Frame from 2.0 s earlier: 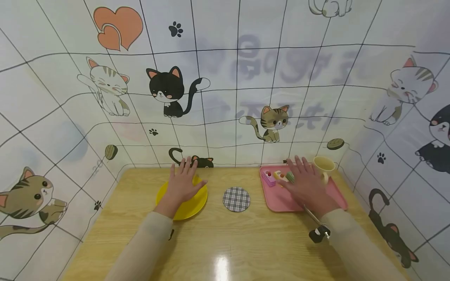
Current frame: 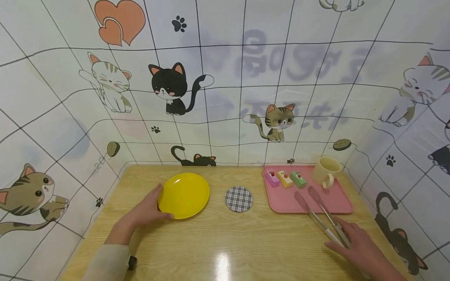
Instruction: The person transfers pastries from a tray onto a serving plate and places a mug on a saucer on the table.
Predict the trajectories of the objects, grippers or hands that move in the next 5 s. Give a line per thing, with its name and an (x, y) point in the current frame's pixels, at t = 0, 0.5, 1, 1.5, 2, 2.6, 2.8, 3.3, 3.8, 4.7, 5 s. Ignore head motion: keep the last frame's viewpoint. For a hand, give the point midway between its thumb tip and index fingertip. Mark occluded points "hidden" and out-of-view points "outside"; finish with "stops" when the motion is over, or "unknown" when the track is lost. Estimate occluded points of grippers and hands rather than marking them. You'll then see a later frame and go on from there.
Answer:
metal tongs with white grips: (325, 220) (325, 219) (325, 218) (317, 212) (303, 206) (294, 202) (294, 200) (294, 200) (294, 200) (274, 196) (263, 195)
pink cake slice: (272, 178) (272, 178) (272, 178) (272, 178) (272, 178) (272, 178) (272, 178) (273, 178) (272, 175) (252, 171) (241, 173)
right hand: (333, 228) (336, 233) (337, 234) (329, 227) (315, 220) (307, 215) (306, 215) (306, 215) (305, 216) (288, 209) (276, 209)

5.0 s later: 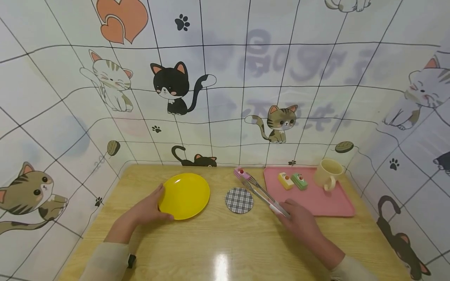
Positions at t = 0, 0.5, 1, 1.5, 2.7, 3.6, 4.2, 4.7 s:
metal tongs with white grips: (266, 197) (250, 198) (234, 197) (225, 197) (216, 198) (221, 196) (243, 193) (266, 194)
pink cake slice: (242, 174) (226, 176) (209, 179) (199, 180) (192, 184) stops
right hand: (278, 211) (265, 209) (249, 208) (238, 205) (230, 207) (235, 205) (255, 206) (278, 206)

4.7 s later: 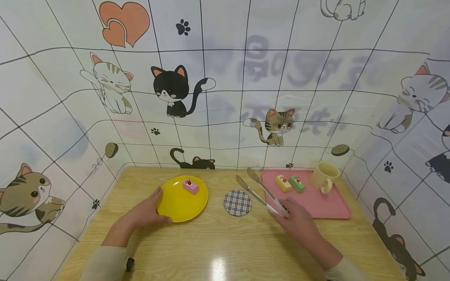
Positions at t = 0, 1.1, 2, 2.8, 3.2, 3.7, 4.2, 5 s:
metal tongs with white grips: (264, 196) (303, 202) (305, 208) (306, 208) (305, 208) (304, 207) (300, 205) (282, 201)
yellow cake slice: (283, 183) (283, 183) (283, 183) (284, 183) (283, 183) (283, 181) (278, 179) (259, 177)
right hand: (276, 208) (313, 214) (316, 221) (316, 221) (316, 222) (317, 223) (314, 221) (296, 217)

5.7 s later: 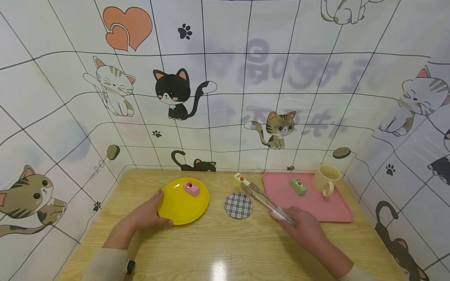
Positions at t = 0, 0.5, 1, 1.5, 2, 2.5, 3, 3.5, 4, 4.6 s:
metal tongs with white grips: (267, 203) (255, 203) (241, 204) (226, 206) (214, 207) (205, 206) (201, 205) (200, 205) (201, 206) (221, 203)
yellow cake slice: (242, 180) (229, 183) (214, 186) (198, 192) (188, 192) (179, 192) stops
right hand: (279, 216) (273, 219) (258, 215) (244, 217) (233, 217) (221, 218) (216, 216) (216, 217) (218, 216) (239, 215)

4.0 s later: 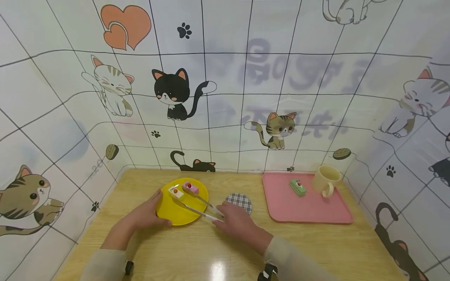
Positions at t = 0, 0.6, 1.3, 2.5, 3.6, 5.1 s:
metal tongs with white grips: (200, 207) (220, 203) (276, 202) (318, 207) (319, 212) (306, 209)
green cake slice: (297, 187) (297, 187) (297, 187) (297, 187) (299, 188) (284, 183)
right hand: (217, 217) (239, 216) (288, 217) (329, 225) (332, 229) (319, 228)

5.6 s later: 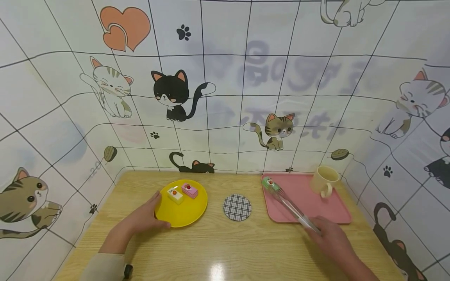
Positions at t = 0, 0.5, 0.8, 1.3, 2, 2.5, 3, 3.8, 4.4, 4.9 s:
metal tongs with white grips: (294, 209) (281, 210) (273, 210) (259, 212) (239, 213) (227, 212) (219, 212) (210, 212) stops
green cake slice: (271, 185) (256, 187) (247, 188) (231, 193) (209, 200) (199, 202) (191, 203) (182, 206) (179, 210) (179, 209)
right hand: (309, 228) (295, 225) (288, 223) (275, 226) (256, 223) (247, 219) (240, 216) (230, 216) stops

